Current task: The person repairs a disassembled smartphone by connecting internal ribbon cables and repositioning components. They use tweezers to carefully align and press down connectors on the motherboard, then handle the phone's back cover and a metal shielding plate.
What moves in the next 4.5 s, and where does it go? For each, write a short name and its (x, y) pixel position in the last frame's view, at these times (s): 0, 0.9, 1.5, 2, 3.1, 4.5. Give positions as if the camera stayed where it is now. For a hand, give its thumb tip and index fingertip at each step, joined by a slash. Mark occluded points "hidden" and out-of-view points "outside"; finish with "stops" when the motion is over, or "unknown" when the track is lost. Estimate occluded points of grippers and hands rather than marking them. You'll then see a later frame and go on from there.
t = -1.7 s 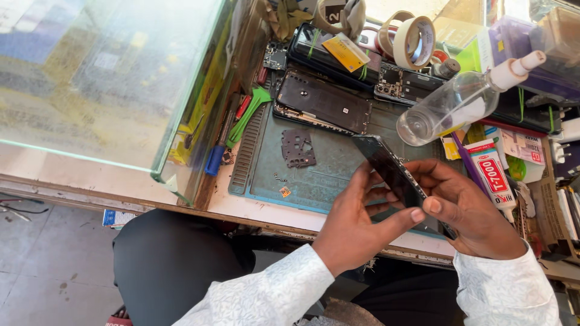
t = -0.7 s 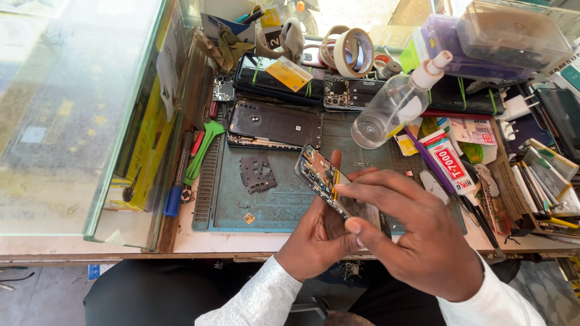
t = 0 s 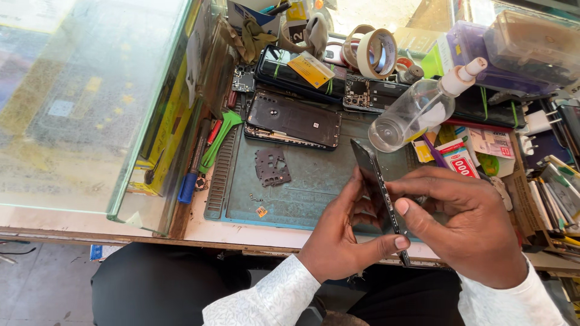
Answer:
opened smartphone with exposed battery: (381, 199) (380, 196) (379, 195) (381, 195) (382, 198) (309, 201)
left hand: (401, 247)/(376, 170) (414, 242)/(368, 154) (411, 240)/(362, 154) (410, 240)/(358, 150) (412, 240)/(373, 159) (341, 202)/(305, 156)
right hand: (400, 207)/(392, 188) (406, 209)/(399, 193) (408, 210)/(401, 196) (411, 208)/(407, 197) (405, 197)/(396, 187) (359, 177)/(348, 155)

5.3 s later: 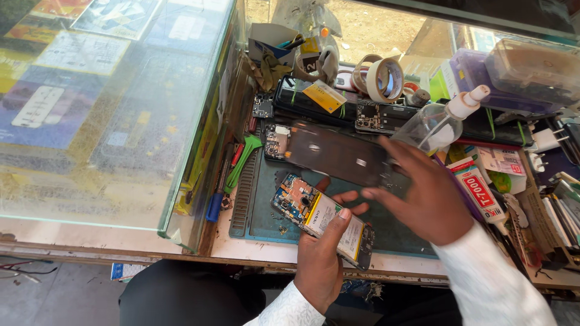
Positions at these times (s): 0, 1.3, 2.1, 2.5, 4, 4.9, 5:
opened smartphone with exposed battery: (323, 221) (354, 242) (348, 252) (351, 251) (359, 231) (366, 224) (364, 223)
black phone back cover: (339, 156) (410, 225) (333, 161) (330, 146) (317, 150) stops
left hand: (345, 211)/(326, 179) (382, 244)/(383, 227) (381, 251)/(362, 209) (380, 250)/(362, 207) (393, 239)/(367, 196) (299, 202)/(291, 165) (299, 205)/(290, 164)
right hand: (368, 197)/(382, 137) (444, 250)/(436, 218) (368, 165)/(365, 148) (353, 173)/(357, 139) (398, 277)/(401, 207) (397, 252)/(392, 198) (397, 252)/(392, 196)

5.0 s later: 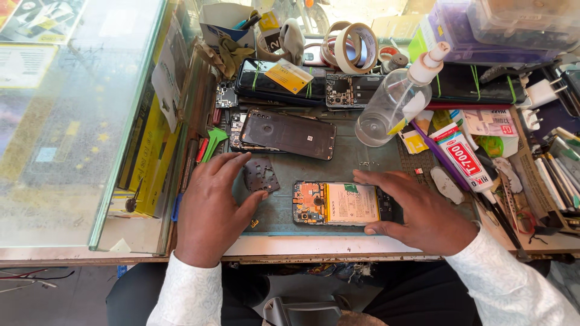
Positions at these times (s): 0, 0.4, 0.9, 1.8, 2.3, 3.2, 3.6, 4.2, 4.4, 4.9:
black motherboard shielding plate: (260, 175) (261, 174) (268, 171) (329, 187) (317, 188) (337, 181) (334, 183) (314, 191) (314, 192) (306, 190)
left hand: (261, 195)/(246, 154) (263, 199)/(247, 153) (273, 193)/(257, 137) (296, 221)/(296, 158) (274, 197)/(279, 177) (289, 197)/(282, 199) (292, 196)/(286, 199) (299, 190)/(297, 176) (301, 192)/(300, 176) (294, 190)/(292, 170)
right hand: (370, 230)/(360, 174) (368, 230)/(369, 171) (372, 233)/(375, 188) (341, 209)/(343, 169) (328, 205)/(328, 170) (347, 196)/(350, 162) (347, 197)/(349, 164) (334, 204)/(330, 165) (341, 208)/(339, 166) (372, 208)/(368, 177)

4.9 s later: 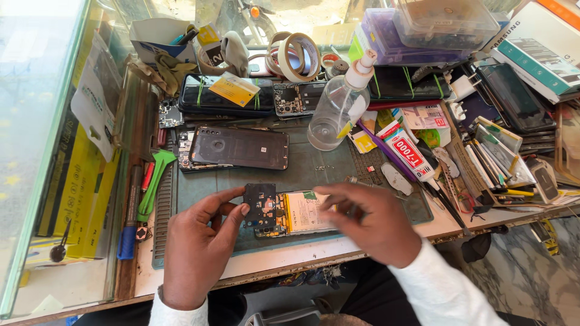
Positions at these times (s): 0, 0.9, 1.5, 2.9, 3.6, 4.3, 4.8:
dark blue phone with two green rubber bands: (408, 85) (408, 85) (408, 82) (433, 41) (403, 91) stops
right hand: (324, 216)/(317, 186) (425, 111)/(426, 73) (436, 102)/(424, 74) (460, 56)/(457, 40) (423, 119)/(425, 93) (409, 102)/(422, 77) (250, 106)/(250, 86)

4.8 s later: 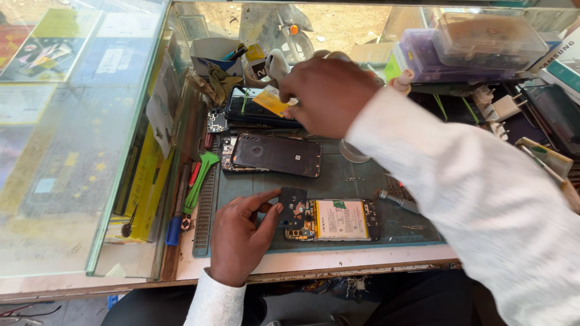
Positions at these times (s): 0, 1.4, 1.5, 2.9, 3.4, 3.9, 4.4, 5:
black motherboard shielding plate: (292, 206) (289, 208) (289, 208) (287, 209) (280, 222) (288, 207) (291, 211) (300, 213)
stack of phones with a green rubber band: (258, 107) (258, 104) (262, 105) (244, 75) (13, 149) (39, 154) stops
yellow and white flat battery: (275, 101) (264, 146) stops
left hand: (277, 209)/(276, 190) (274, 208)/(273, 194) (274, 208)/(274, 194) (273, 208)/(273, 194) (271, 209)/(270, 204) (274, 207)/(273, 193) (279, 207)/(277, 187) (267, 209)/(268, 190)
right hand: (291, 118)/(292, 100) (268, 123)/(270, 91) (267, 115)/(268, 88) (251, 104)/(252, 64) (43, 175)/(20, 126) (155, 189)/(138, 141) (302, 242)/(293, 188) (309, 238)/(303, 200)

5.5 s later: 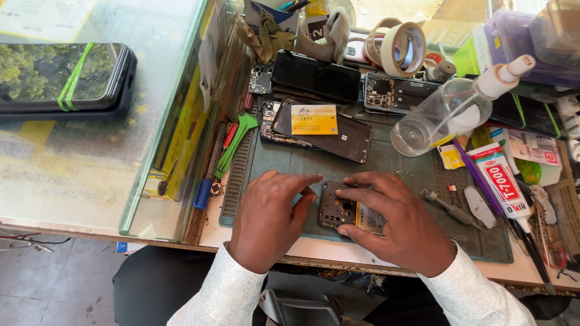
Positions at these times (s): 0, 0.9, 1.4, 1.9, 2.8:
black motherboard shielding plate: (336, 205) (337, 206) (339, 204) (343, 206) (352, 210)
left hand: (308, 197)/(318, 177) (326, 217)/(326, 198) (331, 219)/(328, 197) (333, 219)/(343, 198) (337, 220)/(346, 205)
right hand: (342, 232)/(339, 192) (343, 238)/(339, 195) (346, 228)/(343, 187) (350, 228)/(347, 192) (457, 223)/(460, 205)

